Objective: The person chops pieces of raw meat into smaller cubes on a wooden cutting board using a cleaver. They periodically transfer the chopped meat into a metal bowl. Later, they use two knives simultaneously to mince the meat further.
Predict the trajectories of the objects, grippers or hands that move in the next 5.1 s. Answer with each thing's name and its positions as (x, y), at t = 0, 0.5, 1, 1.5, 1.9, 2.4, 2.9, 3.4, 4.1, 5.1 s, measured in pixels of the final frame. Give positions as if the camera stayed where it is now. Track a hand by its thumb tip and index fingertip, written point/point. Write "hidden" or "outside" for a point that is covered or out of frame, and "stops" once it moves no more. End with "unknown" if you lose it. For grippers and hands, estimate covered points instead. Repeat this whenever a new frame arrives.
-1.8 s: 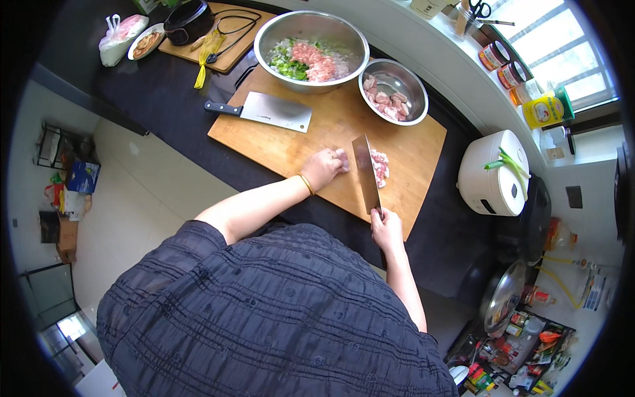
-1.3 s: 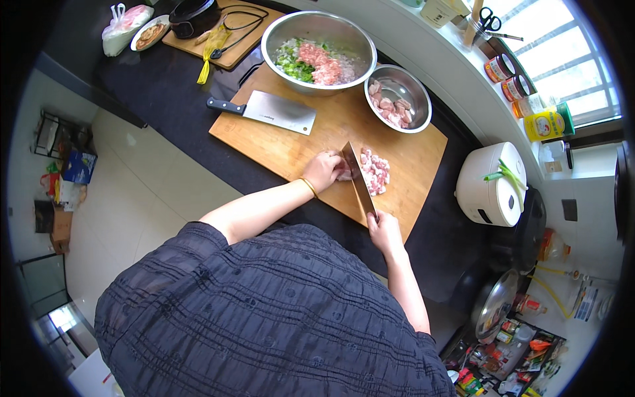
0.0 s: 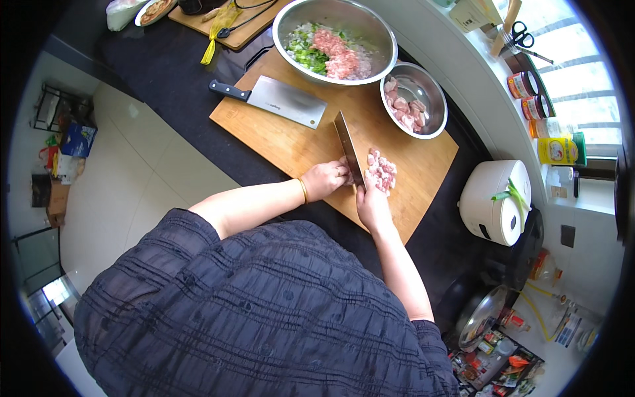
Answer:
cleaver with dark blade and brown handle: (349, 149) (348, 144) (377, 171) (357, 154) (365, 197) (368, 172) (361, 187) (352, 157) (359, 188) (378, 170)
right hand: (363, 189)/(365, 184) (360, 184)/(363, 178) (378, 212)/(377, 215) (362, 190)/(364, 189) (369, 230)/(371, 231) (373, 211)/(373, 214) (371, 225)/(372, 228) (360, 195)/(361, 196) (365, 223)/(367, 223) (373, 206)/(372, 208)

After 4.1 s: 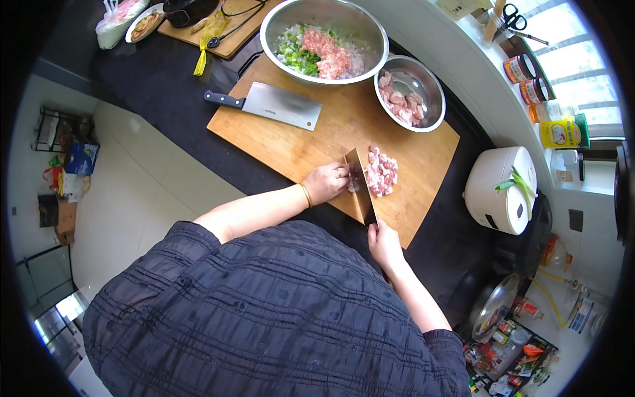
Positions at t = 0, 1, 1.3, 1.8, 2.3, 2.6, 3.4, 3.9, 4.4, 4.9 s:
cleaver with dark blade and brown handle: (361, 187) (379, 167) (362, 178) (356, 180) (349, 155) (357, 180) (352, 168) (373, 158) (364, 175) (367, 173)
right hand: (369, 221)/(371, 220) (376, 203)/(376, 205) (369, 217)/(369, 221) (365, 219)/(367, 222) (360, 196)/(362, 196) (367, 216)/(369, 217) (363, 207)/(364, 206) (371, 191)/(372, 193) (374, 212)/(375, 216) (376, 212)/(376, 216)

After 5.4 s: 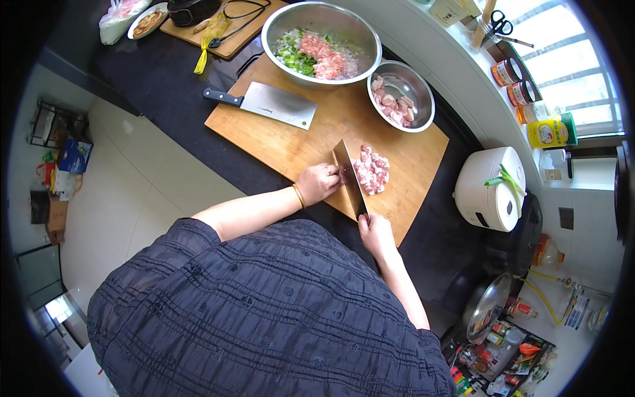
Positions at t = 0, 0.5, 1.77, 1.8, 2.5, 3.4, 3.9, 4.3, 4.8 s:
cleaver with dark blade and brown handle: (350, 179) (346, 173) (338, 144) (337, 143) (355, 178) (354, 183) (350, 177) (342, 153) (338, 147)
right hand: (362, 216)/(363, 220) (361, 207)/(365, 211) (351, 187)/(353, 186) (350, 184)/(352, 183) (364, 215)/(366, 222) (365, 221)/(367, 226) (363, 215)/(365, 219) (354, 192)/(357, 193) (350, 187)/(353, 189)

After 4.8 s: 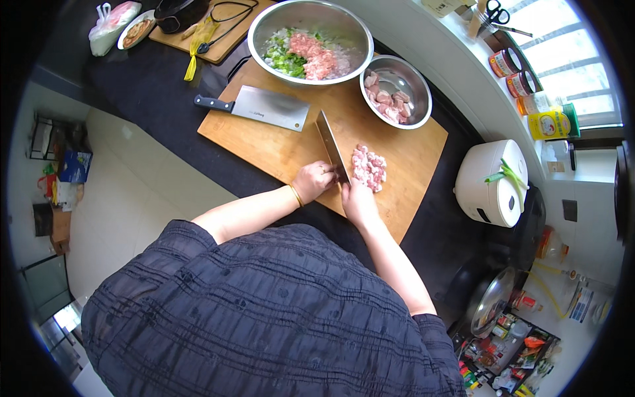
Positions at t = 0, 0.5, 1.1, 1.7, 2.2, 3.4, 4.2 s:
cleaver with dark blade and brown handle: (332, 147) (330, 144) (339, 146) (363, 176) (353, 181) (361, 162) (346, 176)
piece of raw meat: (333, 177) (333, 179) (341, 202) (344, 198) (339, 183) (321, 167) (333, 168)
left hand: (335, 181)/(334, 177) (333, 182)/(334, 177) (341, 198)/(337, 187) (345, 198)/(337, 193) (339, 186)/(333, 182) (321, 170)/(321, 166) (338, 173)/(332, 170)
right hand: (346, 187)/(349, 189) (344, 184)/(346, 186) (347, 180)/(348, 184) (367, 216)/(367, 219) (357, 221)/(357, 225) (363, 199)/(362, 202) (356, 212)/(359, 217)

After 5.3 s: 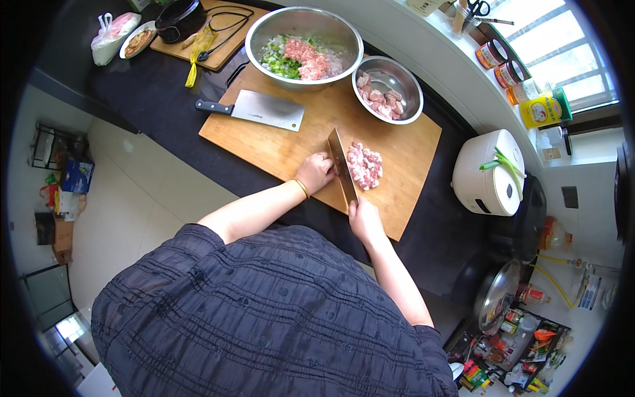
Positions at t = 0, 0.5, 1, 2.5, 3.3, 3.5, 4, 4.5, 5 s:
cleaver with dark blade and brown handle: (342, 166) (354, 186) (396, 181) (384, 179) (385, 179) (385, 179) (387, 177) (389, 172) (356, 183)
piece of raw meat: hidden hidden hidden hidden hidden hidden hidden (351, 123) (329, 161)
left hand: (334, 171)/(328, 169) (330, 172)/(328, 167) (338, 169)/(337, 165) (345, 158)/(353, 154) (368, 92)/(367, 87) (370, 91)/(370, 87) (372, 87)/(370, 85) (351, 115)/(351, 112) (325, 161)/(326, 155)
right hand: (351, 200)/(355, 205) (362, 225)/(363, 229) (394, 217)/(392, 221) (387, 215)/(385, 218) (387, 213)/(385, 216) (386, 213)/(384, 216) (386, 210)/(383, 213) (387, 209)/(385, 214) (359, 222)/(360, 232)

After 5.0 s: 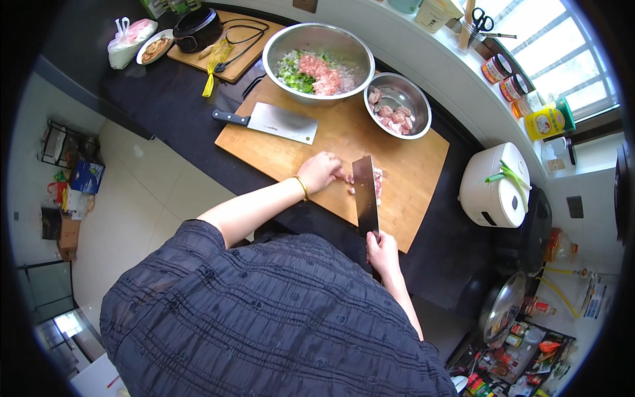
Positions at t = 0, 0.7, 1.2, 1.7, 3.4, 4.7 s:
cleaver with dark blade and brown handle: (366, 196) (361, 187) (357, 185) (351, 186) (350, 187) (352, 178)
left hand: (336, 174)/(337, 168) (333, 177)/(338, 169) (333, 187)/(338, 183) (331, 188)/(336, 186) (332, 185)/(336, 182) (332, 184)/(333, 182)
right hand: (368, 233)/(368, 243) (366, 221)/(366, 229) (365, 223)/(365, 228) (362, 221)/(364, 224) (361, 225)/(363, 230) (359, 214)/(360, 217)

